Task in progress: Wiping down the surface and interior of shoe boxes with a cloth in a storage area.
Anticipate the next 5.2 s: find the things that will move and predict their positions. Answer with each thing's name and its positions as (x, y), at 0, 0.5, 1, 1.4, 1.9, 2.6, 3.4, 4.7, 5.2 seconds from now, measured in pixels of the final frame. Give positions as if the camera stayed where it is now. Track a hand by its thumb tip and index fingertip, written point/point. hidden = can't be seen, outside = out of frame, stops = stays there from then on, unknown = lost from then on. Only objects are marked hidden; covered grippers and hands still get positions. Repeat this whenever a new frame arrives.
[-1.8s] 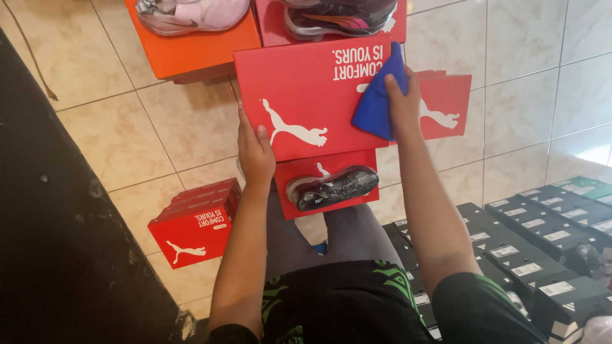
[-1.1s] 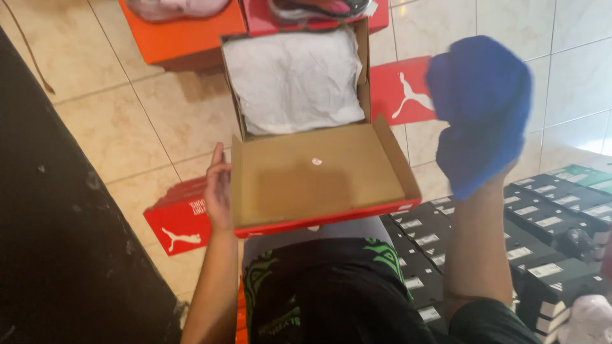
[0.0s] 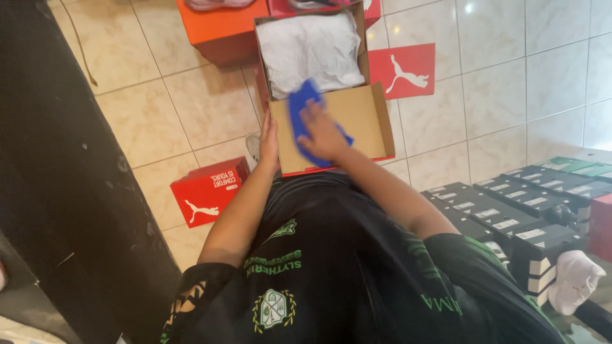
blue cloth: (311, 122) (328, 107) (349, 105) (316, 119) (285, 132) (287, 132) (302, 126) (376, 82) (397, 107)
red Puma shoe box with white slogan: (320, 94) (314, 90) (313, 91) (313, 89) (317, 93) (316, 94) (315, 94) (311, 94) (322, 63)
left hand: (274, 120)/(267, 109) (271, 117)/(263, 106) (269, 117)/(262, 107) (267, 119)/(261, 108) (267, 119)/(262, 110) (268, 119)/(262, 111) (269, 121)/(264, 114) (255, 111)/(259, 109) (274, 85)/(282, 108)
right hand: (299, 138)/(301, 111) (315, 120)/(319, 92) (336, 116)/(345, 93) (311, 139)/(305, 116) (277, 151)/(270, 127) (280, 154)/(272, 129) (292, 147)/(290, 117) (383, 89)/(391, 60) (400, 80)/(402, 72)

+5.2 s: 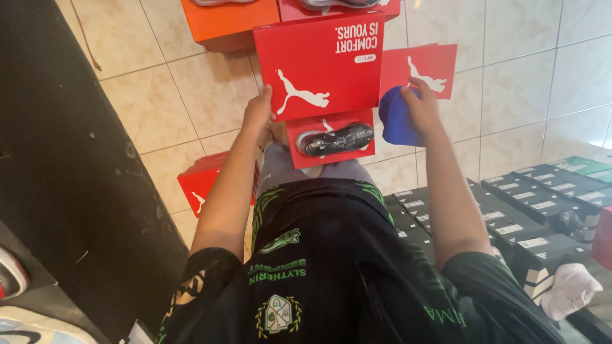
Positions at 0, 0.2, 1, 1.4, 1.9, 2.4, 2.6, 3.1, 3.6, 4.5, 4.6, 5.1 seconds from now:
blue cloth: (399, 118) (392, 118) (393, 123) (344, 170) (327, 173) (322, 166) (322, 161) (326, 164) (352, 150) (365, 195) (363, 205) (323, 208)
red Puma shoe box with white slogan: (320, 67) (337, 65) (323, 97) (272, 146) (272, 145) (274, 144) (272, 143) (278, 149) (207, 206) stops
small red Nike box with pink shoe: hidden hidden (367, 270) (367, 270) (367, 270) (367, 270) (367, 270) (367, 270) (367, 270) (367, 270) (367, 270) (270, 243)
left hand: (268, 85)/(276, 108) (281, 83)/(275, 99) (265, 125)/(261, 125) (246, 168)/(240, 171) (249, 165)/(245, 161) (251, 159)/(247, 157) (252, 159)/(249, 158) (257, 170)/(246, 170) (307, 160)/(300, 157) (331, 226)/(325, 221) (325, 235)/(314, 233) (275, 263)/(279, 276)
right hand: (404, 89)/(409, 79) (394, 90)/(389, 86) (382, 102)/(367, 99) (325, 160)/(321, 153) (315, 166)/(311, 152) (309, 158)/(309, 151) (308, 154)/(309, 147) (309, 158)/(314, 153) (349, 136)/(342, 132) (360, 187)/(345, 179) (355, 198)/(341, 191) (313, 204)/(304, 197)

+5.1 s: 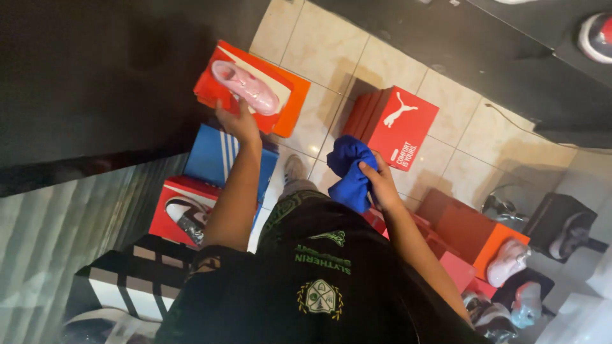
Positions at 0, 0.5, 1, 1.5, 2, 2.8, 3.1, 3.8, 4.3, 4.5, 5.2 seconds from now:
blue cloth: (351, 172) (334, 142) (339, 139) (319, 115) (324, 109) (325, 119) (323, 121) (323, 118) (354, 128) (371, 148) (413, 226)
small red Nike box with pink shoe: (244, 88) (250, 64) (235, 61) (284, 60) (313, 62) (310, 78) (310, 73) (312, 61) (366, 9) stops
left hand: (241, 98)/(218, 99) (239, 77)/(228, 83) (226, 70)/(216, 81) (264, 68)/(262, 58) (298, 67)/(293, 60) (299, 83)/(295, 76) (299, 75)/(289, 68) (316, 81)/(302, 57) (320, 89)/(322, 75) (312, 101)/(321, 90) (359, 145)/(366, 141)
right hand: (361, 163)/(362, 152) (339, 129)/(343, 121) (347, 123)/(349, 119) (324, 102)/(328, 86) (332, 98)/(342, 88) (332, 113)/(342, 102) (330, 115)/(338, 105) (331, 111)/(339, 105) (363, 119)/(372, 114) (386, 146)/(394, 142) (427, 229)/(433, 223)

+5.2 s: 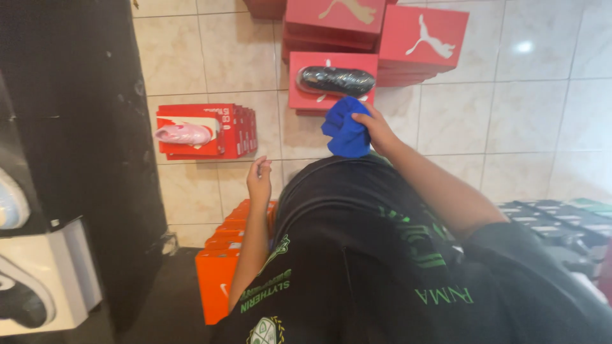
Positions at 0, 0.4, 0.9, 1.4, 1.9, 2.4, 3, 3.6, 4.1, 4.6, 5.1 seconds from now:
blue cloth: (347, 127) (366, 99) (343, 95) (343, 86) (411, 53) (380, 60) (340, 83) outside outside outside outside
black shoe in plastic wrap: (336, 80) (336, 80) (336, 80) (313, 67) (388, 33) (384, 6) stops
red Puma shoe box with white logo: (333, 81) (333, 81) (333, 81) (333, 81) (333, 81) (333, 81) (306, 85) outside outside outside outside
left hand: (267, 165)/(265, 157) (272, 98)/(271, 92) (267, 62)/(262, 69) (289, 46)/(286, 50) (362, 15)/(355, 25) (317, 24)/(323, 24) (277, 66)/(267, 73) outside outside outside outside
right hand: (351, 115)/(350, 102) (375, 81)/(374, 77) (349, 74)/(358, 74) (351, 75)/(356, 71) (424, 38)/(426, 40) (385, 54)/(395, 51) (338, 70)/(340, 66) outside outside outside outside

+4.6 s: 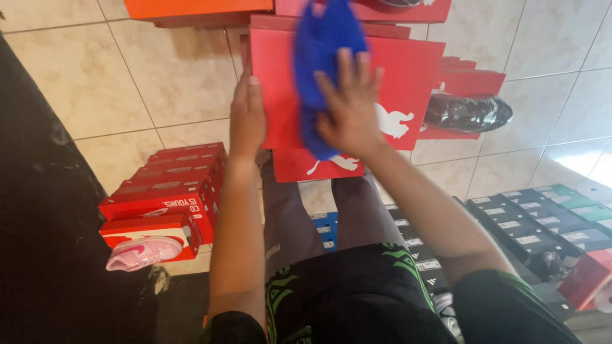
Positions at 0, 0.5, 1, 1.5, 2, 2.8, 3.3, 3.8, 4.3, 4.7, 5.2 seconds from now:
blue cloth: (325, 72) (272, 56) (320, 66) (371, 63) (340, 80) (394, 57) (319, 60) (346, 61) (386, 60) (293, 58) (413, 64)
red Puma shoe box with white logo: (342, 91) (338, 94) (335, 86) (322, 84) (336, 86) (334, 90) (335, 100) (332, 98) (332, 95) (337, 103) (338, 99)
left hand: (251, 79)/(253, 59) (247, 87)/(260, 83) (244, 78)/(247, 59) (241, 79)/(245, 63) (242, 77)/(256, 66) (258, 75)/(250, 58) (259, 81)/(252, 63) (258, 80)/(254, 62) (257, 79)/(251, 59) (260, 83)/(256, 65) (259, 80)/(254, 64)
right hand: (323, 118)/(318, 72) (268, 98)/(256, 55) (304, 107)/(302, 64) (350, 99)/(355, 59) (335, 121)/(329, 85) (376, 51)/(378, 34) (301, 61)/(297, 21) (319, 57)/(321, 25) (369, 57)/(369, 36) (266, 50)/(278, 25) (390, 59)/(393, 38)

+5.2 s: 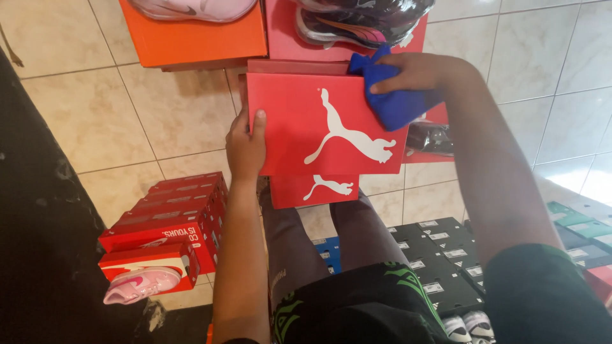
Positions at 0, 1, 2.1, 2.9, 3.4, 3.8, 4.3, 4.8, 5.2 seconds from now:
blue cloth: (394, 91) (280, 98) (386, 92) (335, 94) (384, 122) (381, 157) (385, 138) (389, 169) (391, 107)
red Puma shoe box with white logo: (330, 124) (332, 125) (335, 118) (325, 121) (314, 118) (308, 122) (306, 116) (309, 119) (315, 120)
left hand: (259, 112)/(254, 99) (244, 112)/(247, 100) (248, 106)/(261, 102) (244, 103)/(243, 93) (257, 102)/(240, 109) (263, 102)/(246, 113) (268, 104)/(253, 114) (269, 106)/(253, 117) (272, 104)/(258, 117)
right hand: (372, 88)/(374, 70) (262, 142)/(255, 98) (353, 122)/(372, 79) (308, 131)/(316, 86) (379, 113)/(406, 87) (383, 151)/(397, 128) (382, 128)/(398, 104) (389, 162)/(400, 136) (391, 94)/(409, 72)

